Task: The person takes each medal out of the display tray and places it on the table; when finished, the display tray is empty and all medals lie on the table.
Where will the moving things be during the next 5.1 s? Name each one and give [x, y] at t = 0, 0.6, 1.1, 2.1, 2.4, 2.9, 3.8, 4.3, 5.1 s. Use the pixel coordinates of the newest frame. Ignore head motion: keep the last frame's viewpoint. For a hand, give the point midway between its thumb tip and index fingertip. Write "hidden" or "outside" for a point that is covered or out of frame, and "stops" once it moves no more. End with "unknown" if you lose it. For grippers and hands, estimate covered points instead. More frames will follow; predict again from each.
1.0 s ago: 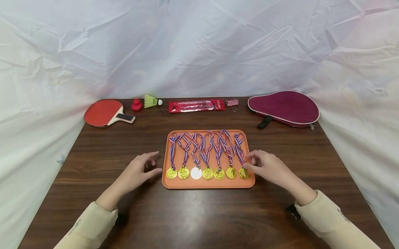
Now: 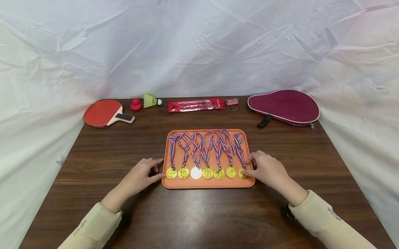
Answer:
gold medal with striped ribbon: [243, 174] [243, 172] [244, 171] [259, 153] [268, 143] [266, 159] [267, 167] stops
right hand: [247, 170] [246, 174] [248, 172] [265, 150] [274, 141] [271, 156] [272, 165] [274, 158] [237, 173]

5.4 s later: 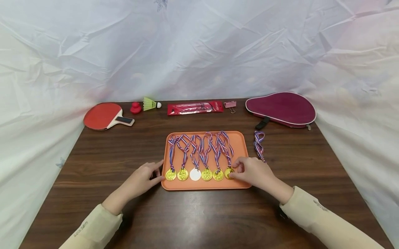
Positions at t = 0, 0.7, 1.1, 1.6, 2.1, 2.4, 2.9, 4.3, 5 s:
gold medal with striped ribbon: [229, 173] [230, 173] [231, 173] [233, 168] [244, 152] [261, 147] [282, 143] [285, 166] [283, 167]
right hand: [234, 174] [233, 175] [235, 173] [238, 167] [250, 152] [267, 147] [289, 144] [292, 165] [289, 166]

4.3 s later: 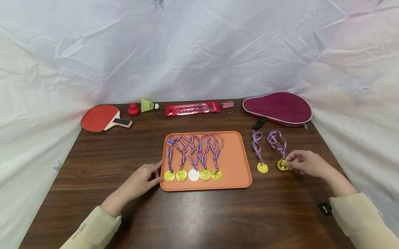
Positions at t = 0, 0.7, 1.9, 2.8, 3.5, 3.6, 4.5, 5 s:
gold medal with striped ribbon: [216, 175] [216, 175] [216, 175] [216, 175] [217, 175] [218, 175] [223, 170] [240, 157]
right hand: [289, 163] [286, 164] [235, 174] [220, 175] [220, 175] [220, 175] [227, 166] [246, 155]

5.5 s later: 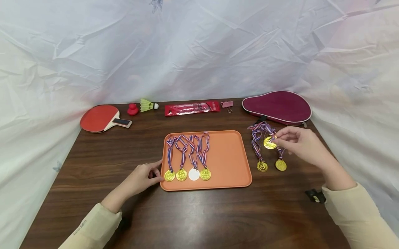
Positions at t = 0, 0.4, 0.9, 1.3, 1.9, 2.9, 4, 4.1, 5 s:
gold medal with striped ribbon: [270, 142] [298, 140] [306, 155] [303, 166] stops
right hand: [279, 140] [307, 138] [315, 152] [311, 164] [309, 163] [297, 150] [245, 141] stops

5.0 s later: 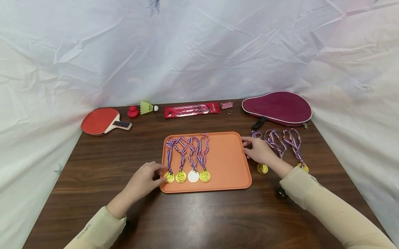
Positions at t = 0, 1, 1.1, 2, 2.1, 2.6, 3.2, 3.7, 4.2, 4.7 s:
gold medal with striped ribbon: [169, 177] [169, 177] [169, 177] [167, 177] [166, 176] [150, 157] [139, 164] [141, 173] stops
left hand: [167, 176] [168, 181] [168, 180] [165, 179] [165, 179] [148, 157] [137, 165] [140, 174] [140, 170] [170, 178]

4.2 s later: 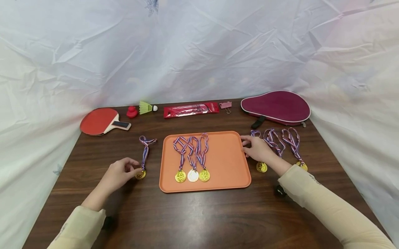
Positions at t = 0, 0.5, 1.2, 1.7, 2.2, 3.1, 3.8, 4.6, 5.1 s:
gold medal with striped ribbon: [180, 176] [180, 176] [180, 176] [178, 175] [172, 166] [129, 142] [122, 170] [124, 177] [124, 177]
left hand: [139, 170] [170, 177] [179, 180] [176, 176] [169, 167] [125, 143] [118, 170] [120, 176] [130, 168]

